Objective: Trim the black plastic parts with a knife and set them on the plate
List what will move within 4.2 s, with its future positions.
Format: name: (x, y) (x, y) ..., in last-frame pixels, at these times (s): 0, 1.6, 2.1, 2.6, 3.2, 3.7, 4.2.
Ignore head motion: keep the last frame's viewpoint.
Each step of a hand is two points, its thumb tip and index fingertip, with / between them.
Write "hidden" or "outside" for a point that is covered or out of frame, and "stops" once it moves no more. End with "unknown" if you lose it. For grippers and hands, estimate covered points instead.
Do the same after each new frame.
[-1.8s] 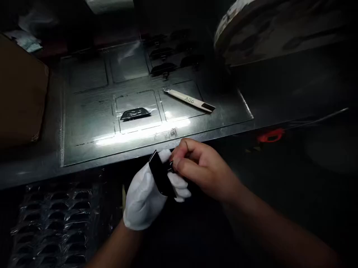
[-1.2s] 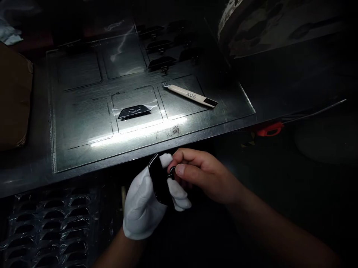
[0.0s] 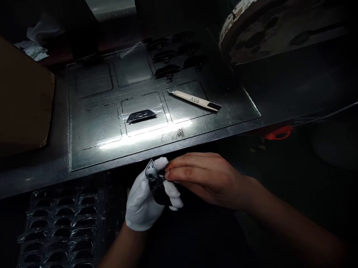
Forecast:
cream utility knife marked A06: (195, 100) hidden hidden (195, 98) (180, 172) (175, 179) (170, 187)
black trapezoid plastic part: (157, 183) hidden hidden (98, 175) (148, 187) (146, 201) (148, 199)

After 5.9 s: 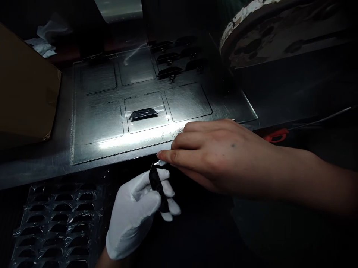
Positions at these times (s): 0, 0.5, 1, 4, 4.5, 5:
cream utility knife marked A06: hidden (204, 131) hidden hidden (236, 97) (236, 97)
black trapezoid plastic part: (158, 188) (155, 195) (131, 176) hidden (183, 169) (177, 157)
red air blow gun: (276, 136) (276, 136) (276, 136) hidden (281, 185) (283, 134)
left hand: (160, 186)/(168, 175) (154, 187)/(171, 188) (116, 179)/(125, 164) unknown

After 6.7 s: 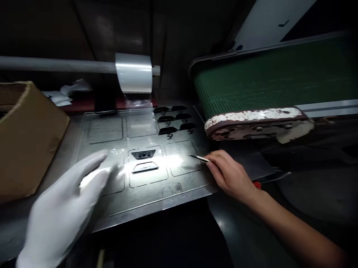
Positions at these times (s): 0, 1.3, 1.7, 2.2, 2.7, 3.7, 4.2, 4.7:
cream utility knife marked A06: (210, 162) (199, 160) stops
black trapezoid plastic part: (144, 154) (144, 154) (144, 154) (144, 154) (144, 154) (145, 153) (148, 144) (145, 156)
film-wrapped black plastic part: (145, 167) (143, 177) (102, 263) outside (33, 248) hidden hidden hidden
left hand: (112, 169)/(108, 153) (139, 178)/(146, 180) outside/(118, 266) outside (46, 243)/(44, 240) (143, 155)/(147, 152) (146, 142)/(149, 136) (145, 159)/(150, 156)
right hand: (206, 163)/(200, 157) (218, 179)/(213, 167) outside outside (133, 256)/(133, 252) (166, 215)/(162, 210) unknown

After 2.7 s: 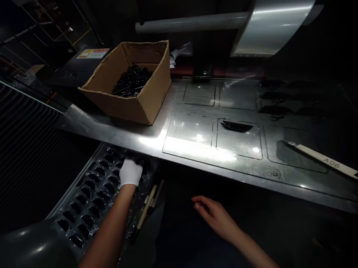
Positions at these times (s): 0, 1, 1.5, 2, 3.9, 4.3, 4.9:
black trapezoid plastic part: (237, 127) (238, 127) (253, 118) (237, 130) (245, 158) (236, 154) (236, 154)
black trapezoid plastic part: hidden hidden hidden hidden hidden (296, 179) (242, 204)
small black plastic sprue: hidden hidden hidden hidden hidden (320, 186) (261, 205)
left hand: (143, 160)/(140, 159) (245, 127)/(243, 127) (264, 111)/(268, 106) (247, 131)/(250, 131) (246, 152)/(259, 143) (270, 206)/(285, 190) (231, 194)/(254, 200)
right hand: (195, 204)/(191, 202) (223, 197)/(216, 191) unknown

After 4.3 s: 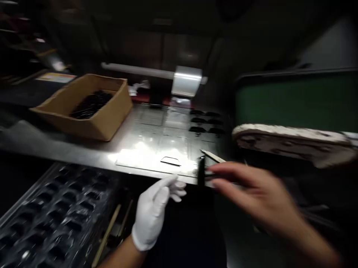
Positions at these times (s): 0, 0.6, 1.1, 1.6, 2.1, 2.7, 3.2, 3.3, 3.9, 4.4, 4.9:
cream utility knife marked A06: (217, 159) (217, 159) (217, 159) (217, 159) (217, 159) (217, 159) (217, 159) (217, 159) (214, 173) (181, 192) (180, 198)
black trapezoid plastic part: (201, 172) (163, 190) (173, 190) (180, 193) (179, 198) (151, 185) (157, 183) (158, 182) (166, 180) (169, 193) (175, 195)
small black plastic sprue: (210, 174) (173, 189) (183, 191) (189, 192) (191, 195) (160, 179) hidden hidden hidden hidden hidden
left hand: (169, 185)/(180, 175) (157, 184)/(172, 187) (167, 185)/(181, 183) (167, 184)/(187, 186) (179, 203)/(185, 190) (153, 189)/(160, 184) unknown
right hand: (173, 178)/(176, 173) (170, 195)/(170, 185) (183, 190)/(180, 193) (193, 200)/(188, 191) (187, 198)/(185, 196) (156, 186)/(159, 185) (89, 96)/(79, 82) (100, 107)/(93, 91) (210, 173)/(202, 163) (179, 194)/(173, 191) (185, 202)/(180, 201)

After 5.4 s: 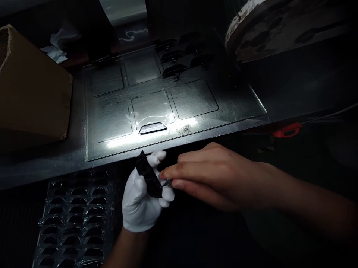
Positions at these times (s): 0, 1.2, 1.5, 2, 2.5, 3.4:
cream utility knife marked A06: (172, 181) (198, 137) (204, 135) (216, 133) (202, 145) (178, 165)
black trapezoid plastic part: (149, 175) (161, 179) (163, 182) (166, 186) (137, 172) (135, 172)
left hand: (139, 174)/(157, 159) (159, 177)/(166, 163) (164, 175)/(174, 169) (167, 176)/(178, 177) (126, 175)/(135, 161) (136, 174)/(137, 162)
right hand: (178, 185)/(161, 181) (179, 155)/(168, 153) (185, 152)/(177, 155) (200, 156)/(193, 164) unknown

